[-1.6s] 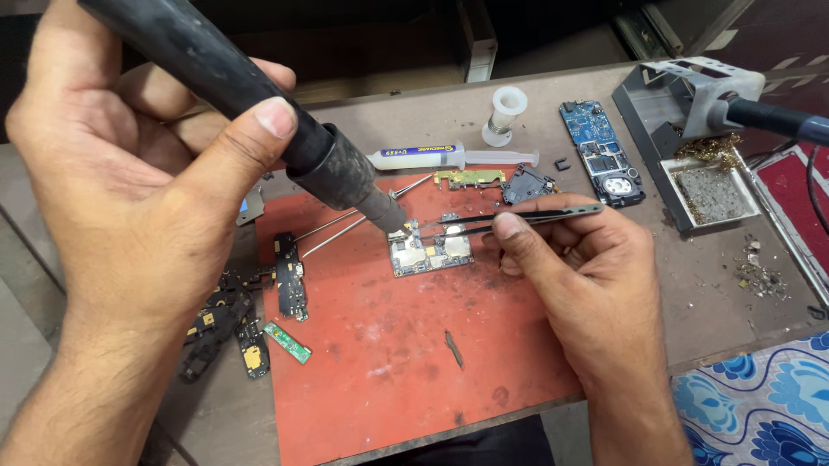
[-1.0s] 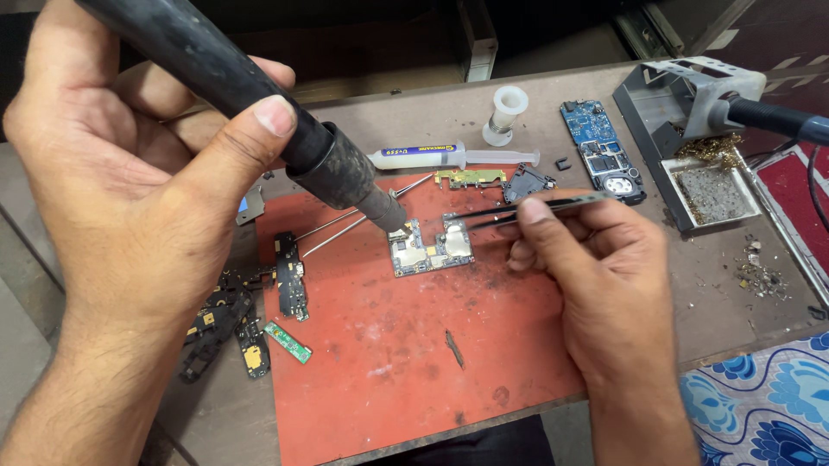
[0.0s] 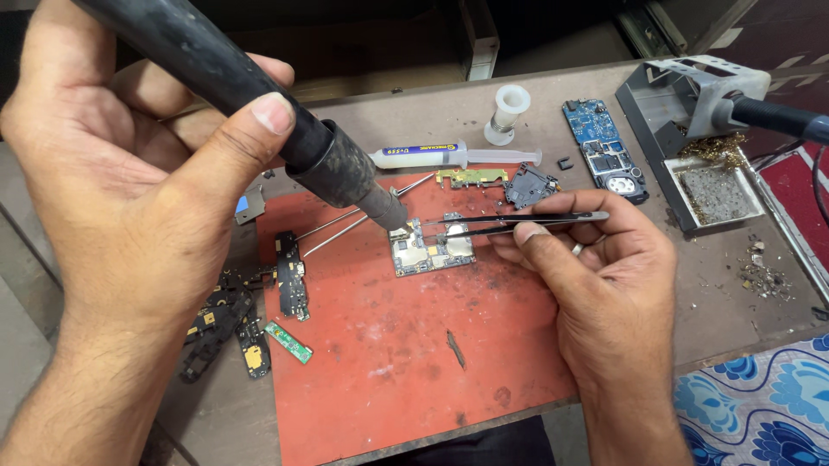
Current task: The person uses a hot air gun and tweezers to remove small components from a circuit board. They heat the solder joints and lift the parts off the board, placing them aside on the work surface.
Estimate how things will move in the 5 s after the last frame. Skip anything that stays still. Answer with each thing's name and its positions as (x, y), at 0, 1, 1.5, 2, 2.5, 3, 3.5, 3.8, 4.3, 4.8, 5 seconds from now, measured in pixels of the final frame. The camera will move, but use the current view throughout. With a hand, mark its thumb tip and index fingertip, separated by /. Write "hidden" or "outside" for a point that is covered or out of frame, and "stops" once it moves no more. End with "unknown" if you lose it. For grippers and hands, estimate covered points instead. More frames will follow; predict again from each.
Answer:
black hot air gun: (251, 101) (251, 100) (250, 100) (250, 101) (249, 99) (251, 101) (266, 109) (270, 111) (267, 106) stops
black metal tweezers: (516, 224) (514, 225) (514, 225) (512, 227) (513, 230) (514, 229) (519, 228) (518, 228) (515, 230) (532, 225) (539, 237)
left hand: (272, 97)/outside (271, 96)/outside (271, 96)/outside (268, 97)/outside (265, 100)/(166, 2) (271, 94)/outside (284, 102)/(192, 0) (289, 108)/outside (285, 102)/outside stops
right hand: (530, 227)/(541, 205) (527, 228)/(537, 207) (530, 228)/(537, 207) (527, 231)/(537, 207) (525, 231)/(536, 210) (527, 232)/(534, 211) (533, 229)/(544, 208) (531, 230)/(543, 210) (526, 232)/(537, 207) (541, 226)/(549, 206) (550, 238)/(565, 231)

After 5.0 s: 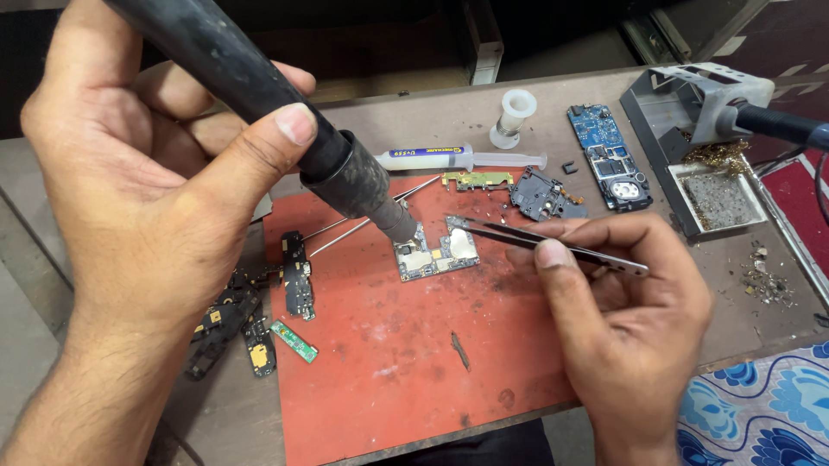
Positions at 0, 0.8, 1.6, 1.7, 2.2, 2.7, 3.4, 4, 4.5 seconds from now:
black metal tweezers: (544, 243) (534, 213) (500, 295) (501, 299) (489, 306) (488, 308) (517, 301) (521, 224) (514, 215)
right hand: (555, 245)/(569, 238) (519, 220)/(524, 201) (479, 279)/(496, 261) (481, 287)/(500, 274) (467, 291)/(485, 278) (467, 293)/(484, 280) (488, 282)/(502, 266) (516, 225)/(519, 214) (510, 218)/(513, 200)

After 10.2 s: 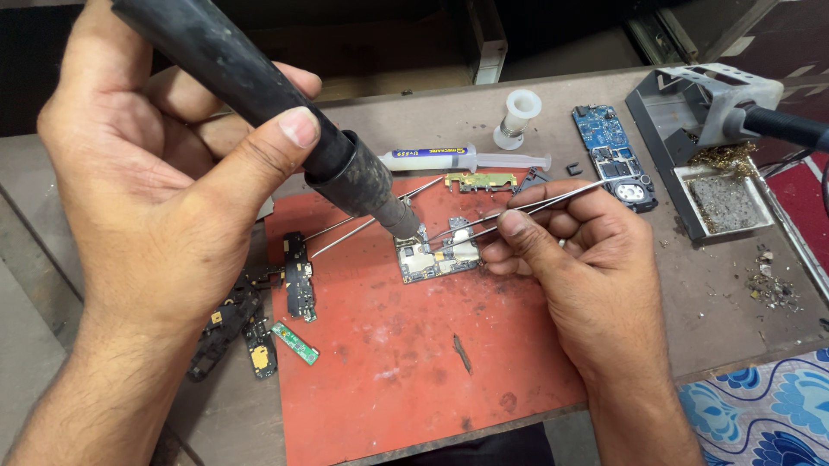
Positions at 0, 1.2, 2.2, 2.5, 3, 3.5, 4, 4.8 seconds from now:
left hand: (294, 111)/(208, 3) (292, 107)/(203, 3) (294, 112)/outside (294, 116)/(205, 4) (298, 120)/outside (297, 120)/outside (299, 123)/(209, 0) (303, 125)/outside

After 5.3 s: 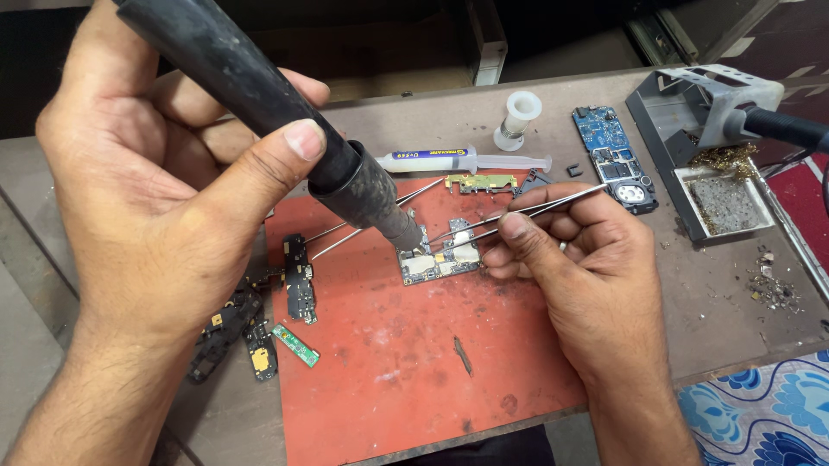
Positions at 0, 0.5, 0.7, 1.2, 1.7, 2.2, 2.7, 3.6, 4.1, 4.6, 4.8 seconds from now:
black hot air gun: (282, 116) (276, 113) (276, 113) (274, 113) (267, 106) (269, 106) (268, 106) (286, 124) stops
black metal tweezers: (516, 216) (530, 204) (530, 194) (533, 190) (531, 202) (517, 208) stops
left hand: (301, 125)/outside (295, 118)/(203, 3) (293, 119)/(201, 1) (295, 119)/outside (285, 114)/outside (290, 106)/outside (288, 108)/(192, 2) (283, 114)/(201, 30) (294, 103)/(201, 6) (295, 102)/(204, 8) (297, 107)/(202, 1)
right hand: (512, 220)/(514, 203) (526, 205)/(528, 192) (520, 193)/(524, 180) (523, 191)/(530, 174) (523, 206)/(529, 188) (511, 211)/(516, 194) stops

